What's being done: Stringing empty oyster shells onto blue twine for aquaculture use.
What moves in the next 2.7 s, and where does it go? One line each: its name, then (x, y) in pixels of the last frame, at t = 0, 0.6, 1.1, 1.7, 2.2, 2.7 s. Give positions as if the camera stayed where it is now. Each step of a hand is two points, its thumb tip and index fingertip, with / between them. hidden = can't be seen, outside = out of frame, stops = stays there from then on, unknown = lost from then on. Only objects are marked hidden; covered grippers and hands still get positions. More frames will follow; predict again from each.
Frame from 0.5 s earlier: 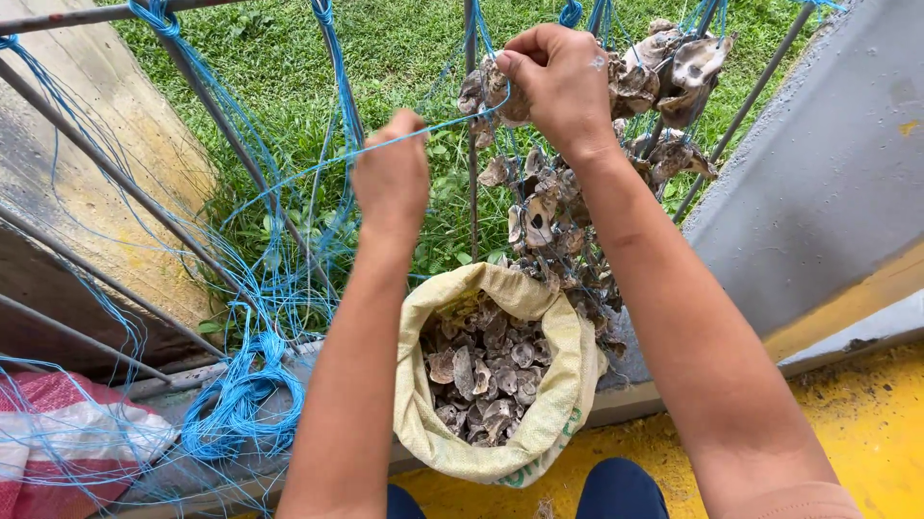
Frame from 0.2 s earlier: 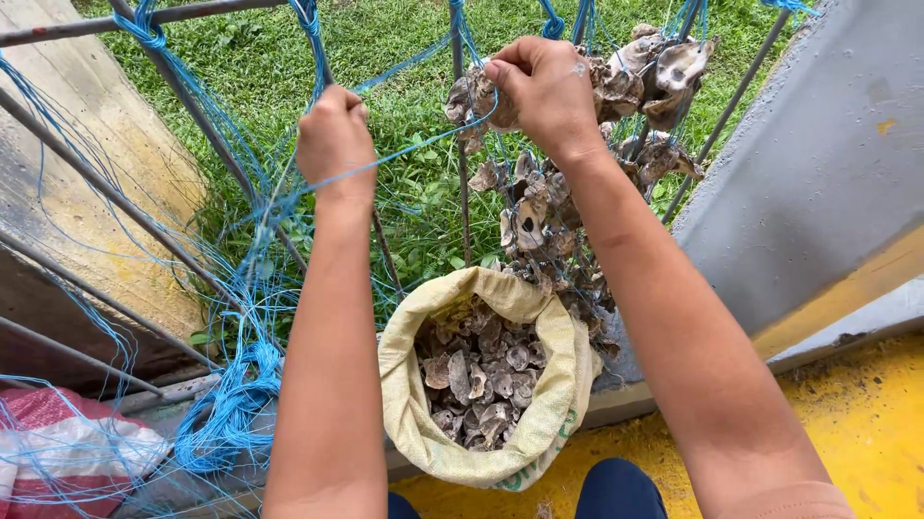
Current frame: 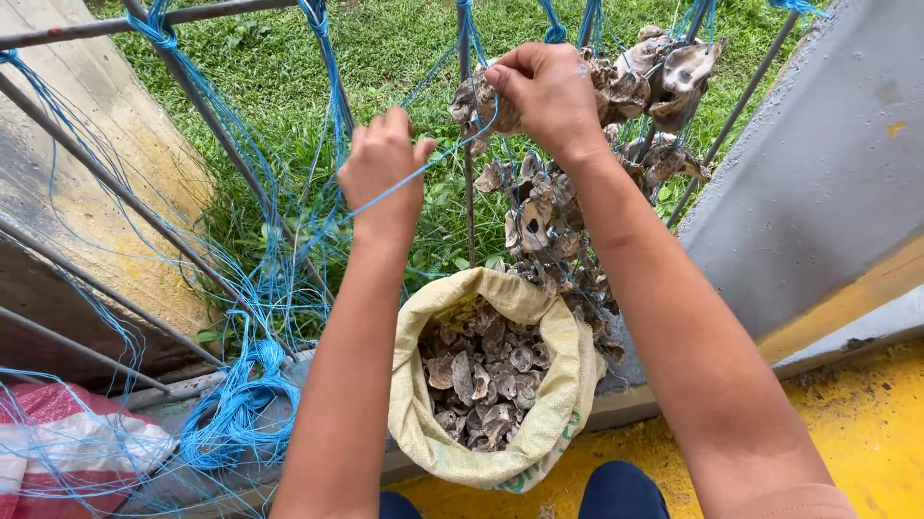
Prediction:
blue twine strand: (430, 164) (437, 114) (487, 68) (497, 51) (490, 55) (491, 60)
small cluster of oyster shells: (478, 105) (492, 108) (482, 112) (486, 108) (484, 108) (497, 106)
left hand: (429, 136)/(402, 126) (480, 102)/(480, 85) (486, 36)/(488, 36) (493, 42)/(487, 43) (482, 35)/(483, 40) (492, 36)/(488, 32)
right hand: (489, 66)/(491, 66) (488, 68)/(494, 67) (497, 76)/(503, 63) (511, 45)/(511, 41) (501, 55)/(501, 49) (506, 55)/(498, 70)

